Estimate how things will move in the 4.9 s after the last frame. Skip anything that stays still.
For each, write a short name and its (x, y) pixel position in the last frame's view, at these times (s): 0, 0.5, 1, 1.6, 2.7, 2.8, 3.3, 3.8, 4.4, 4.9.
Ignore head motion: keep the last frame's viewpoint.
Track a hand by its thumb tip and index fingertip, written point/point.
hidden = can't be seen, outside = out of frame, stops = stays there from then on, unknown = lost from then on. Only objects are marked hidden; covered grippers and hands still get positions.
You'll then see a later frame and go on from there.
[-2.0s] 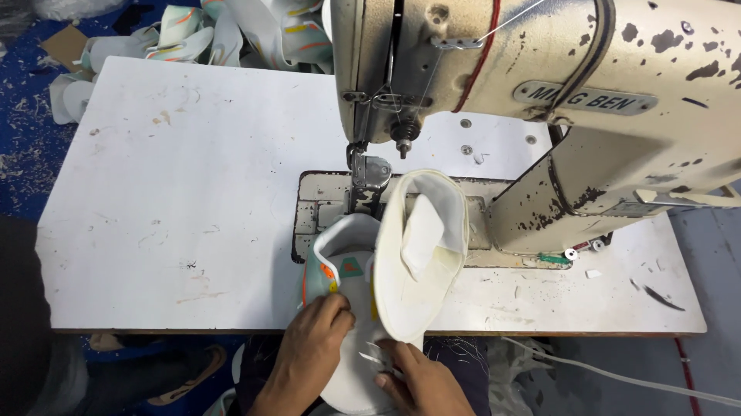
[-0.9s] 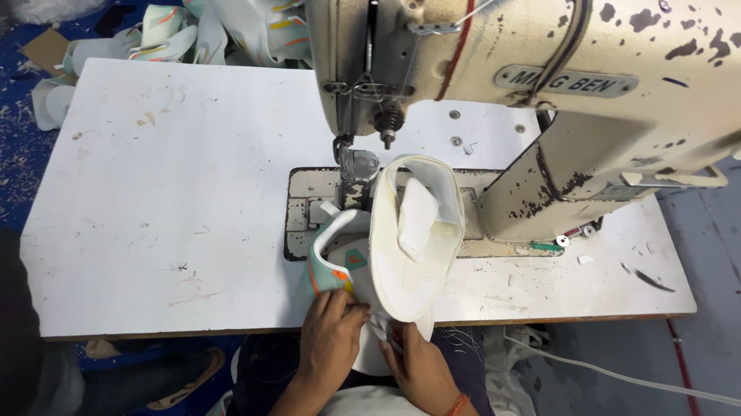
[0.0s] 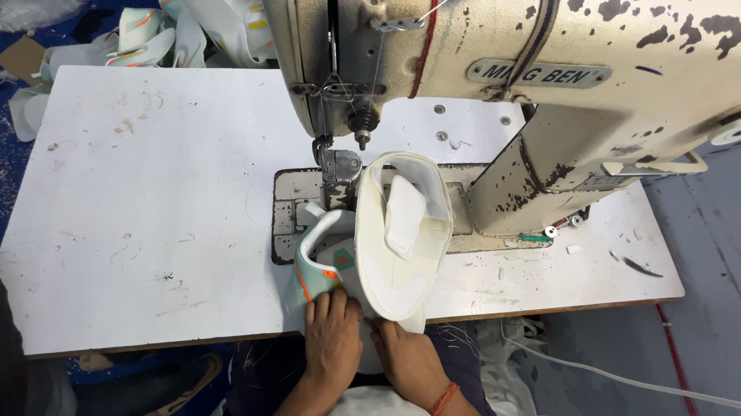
mint and white shoe upper: (336, 283) (335, 286) (330, 285) (326, 284) (362, 295) (361, 296) (362, 297) (347, 270) (318, 318) (319, 316)
mint and white shoe upper: (403, 235) (403, 235) (403, 235) (403, 235) (433, 234) (435, 231) (475, 224) (472, 224) (431, 235) (431, 235)
red-handled thread snips: (373, 326) (372, 326) (392, 331) (395, 336) (418, 294) (416, 294) (452, 285) (428, 309) (375, 331) (366, 332)
left hand: (352, 330)/(354, 315) (352, 330)/(354, 320) (380, 316)/(386, 287) (394, 297)/(385, 272) (350, 327)/(361, 311) (352, 330)/(361, 318) (349, 308)/(343, 282) (315, 300)/(342, 287) (232, 316)/(225, 309) (333, 318)/(335, 317)
right hand: (375, 342)/(381, 328) (372, 339)/(379, 323) (383, 341)/(394, 320) (387, 342)/(398, 315) (422, 304)/(407, 297) (422, 301)/(409, 293) (455, 294)/(447, 284) (436, 298)/(416, 288) (376, 339)/(385, 325) (366, 348)/(378, 326)

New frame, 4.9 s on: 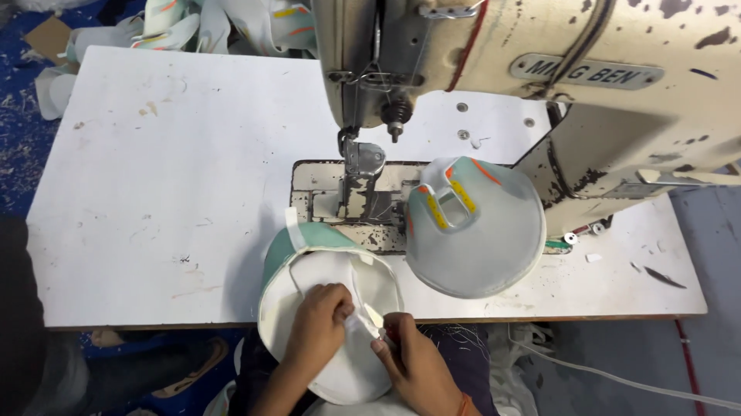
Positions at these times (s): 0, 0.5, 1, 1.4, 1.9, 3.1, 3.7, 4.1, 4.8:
mint and white shoe upper: (329, 307) (328, 309) (329, 311) (328, 312) (329, 310) (326, 308) (332, 276) (335, 260) (327, 280)
red-handled thread snips: (375, 326) (359, 326) (354, 333) (347, 332) (348, 333) (351, 342) (398, 300) (420, 281) (396, 291)
left hand: (343, 310)/(344, 309) (345, 303)/(341, 304) (348, 299)/(344, 302) (349, 300)/(344, 304) (317, 308)/(314, 299) (276, 355)/(243, 328) unknown
right hand: (374, 343)/(388, 321) (367, 339)/(378, 327) (360, 344)/(374, 332) (352, 342)/(367, 332) (355, 343)/(366, 334) (355, 357)/(368, 338) unknown

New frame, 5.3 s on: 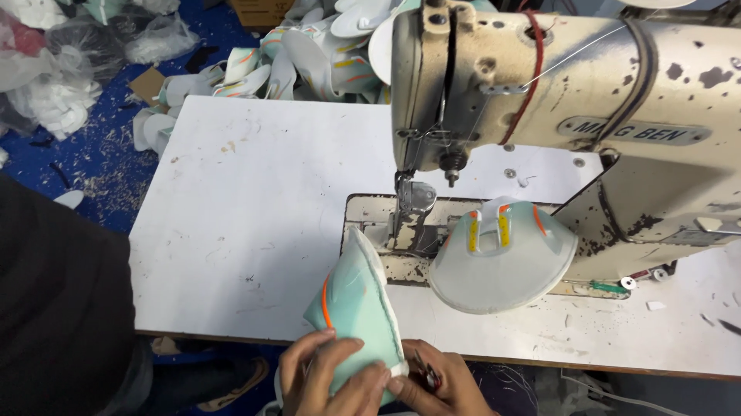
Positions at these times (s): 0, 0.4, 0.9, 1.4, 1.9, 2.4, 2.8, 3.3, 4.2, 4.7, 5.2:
mint and white shoe upper: (357, 318) (355, 325) (370, 328) (377, 328) (378, 334) (381, 339) (365, 343) (372, 343) (330, 322) (324, 267) (327, 251)
red-handled thread snips: (427, 373) (415, 374) (415, 395) (412, 378) (450, 348) (429, 382) (488, 394) (420, 385) (426, 308) (409, 275) (393, 285)
left hand: (382, 375)/(375, 367) (346, 369)/(338, 377) (350, 350)/(348, 359) (366, 366)/(362, 373) (342, 377)/(338, 376) (376, 393)/(357, 343) (404, 391)/(403, 380) (391, 391)/(381, 399) (390, 309)/(377, 318) (378, 310)/(347, 312) (369, 274)/(361, 272)
right hand: (391, 382)/(386, 350) (384, 384)/(377, 355) (420, 399)/(437, 372) (414, 389)/(426, 375) (431, 354)/(448, 327) (437, 395)/(431, 367) (454, 377)/(469, 371) (424, 399)/(437, 376) (398, 322)/(419, 284) (382, 295)/(390, 275) (385, 293)/(404, 275)

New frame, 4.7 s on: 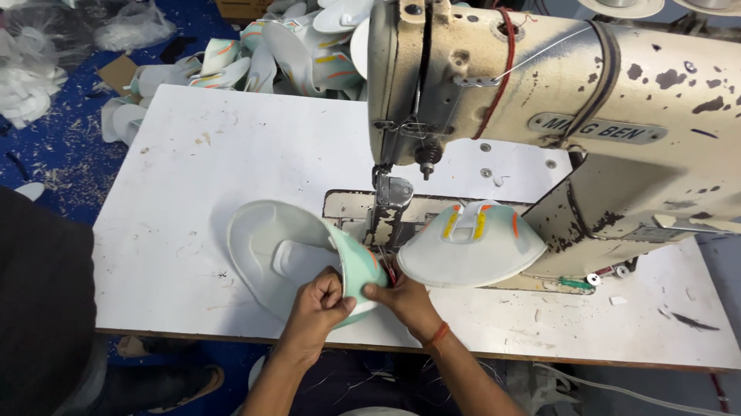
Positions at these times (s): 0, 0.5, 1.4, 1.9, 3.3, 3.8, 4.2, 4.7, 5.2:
mint and white shoe upper: (303, 261) (307, 245) (301, 250) (300, 249) (458, 291) (447, 296) (468, 321) (468, 311) (458, 285)
red-handled thread snips: (389, 269) (372, 279) (348, 270) (342, 267) (523, 395) (529, 358) (549, 362) (547, 356) (526, 319)
left hand: (357, 303)/(326, 305) (349, 268)/(341, 265) (322, 252)/(320, 252) (322, 263)/(319, 261) unknown
right hand: (362, 289)/(370, 269) (364, 287)/(383, 268) (344, 283)/(362, 270) (348, 276)/(353, 278) (536, 376)/(516, 367) (522, 365)/(507, 343) (530, 364)/(520, 350) (525, 364)/(520, 346) (500, 320)/(496, 321)

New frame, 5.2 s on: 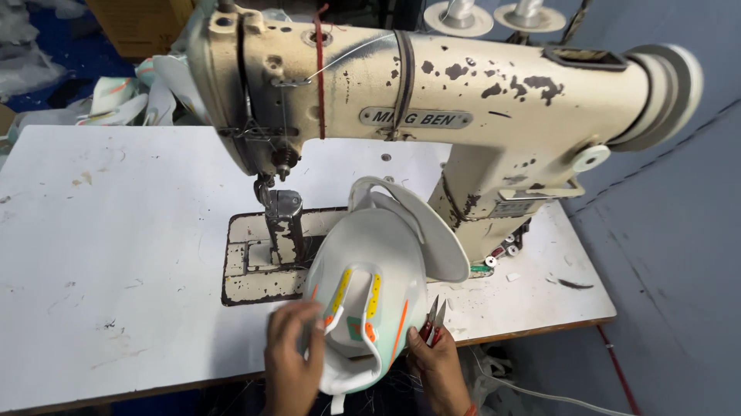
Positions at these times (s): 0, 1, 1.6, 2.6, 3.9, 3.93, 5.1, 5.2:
mint and white shoe upper: (365, 300) (347, 285) (376, 298) (382, 312) (388, 332) (388, 328) (375, 319) (374, 322)
red-handled thread snips: (433, 322) (418, 311) (396, 328) (394, 353) (493, 368) (489, 361) (464, 316) (458, 311)
left hand: (319, 325)/(314, 306) (376, 344)/(375, 327) (353, 288)/(345, 291) (369, 311)/(366, 320) (338, 305)/(341, 285) (340, 306)/(338, 282) (338, 345)/(355, 331) (347, 366)/(371, 364)
right hand: (409, 328)/(408, 329) (408, 314)/(385, 309) (396, 337)/(394, 313) (388, 363)/(401, 336) (470, 363)/(462, 351) (475, 363)/(468, 351) (451, 320)/(444, 320) (444, 315)/(437, 315)

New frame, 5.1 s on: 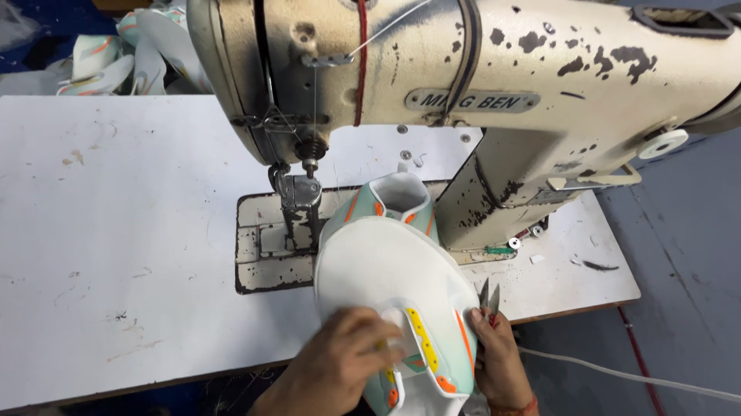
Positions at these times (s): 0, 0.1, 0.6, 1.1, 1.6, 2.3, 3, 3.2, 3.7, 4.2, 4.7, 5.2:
mint and white shoe upper: (397, 312) (397, 316) (363, 303) (360, 303) (370, 301) outside (401, 321) (393, 333) (394, 336) (384, 330) (323, 321) (324, 322)
red-handled thread snips: (489, 305) (485, 301) (463, 368) (397, 335) (427, 336) (422, 337) (455, 335) (450, 347) (450, 344) (454, 334) (454, 329) (379, 350)
left hand: (363, 346)/(382, 332) (372, 366)/(398, 364) (381, 304)/(383, 305) (363, 294)/(361, 300) (331, 285)/(315, 264) (138, 415)/(123, 415) (358, 367)/(348, 361) (339, 348)/(332, 354) (348, 363)/(338, 379) (347, 373)/(343, 380) (355, 324)/(349, 330) (357, 343)/(364, 338)
right hand: (475, 309)/(467, 308) (469, 306)/(461, 305) (465, 339)/(458, 324) (386, 350)/(408, 324) (416, 343)/(436, 316) (400, 340)/(403, 333) (425, 345)/(426, 319) (424, 356)/(423, 332) (425, 353)/(423, 335) (434, 340)/(427, 321) (438, 316)/(438, 298) (373, 363)/(384, 332)

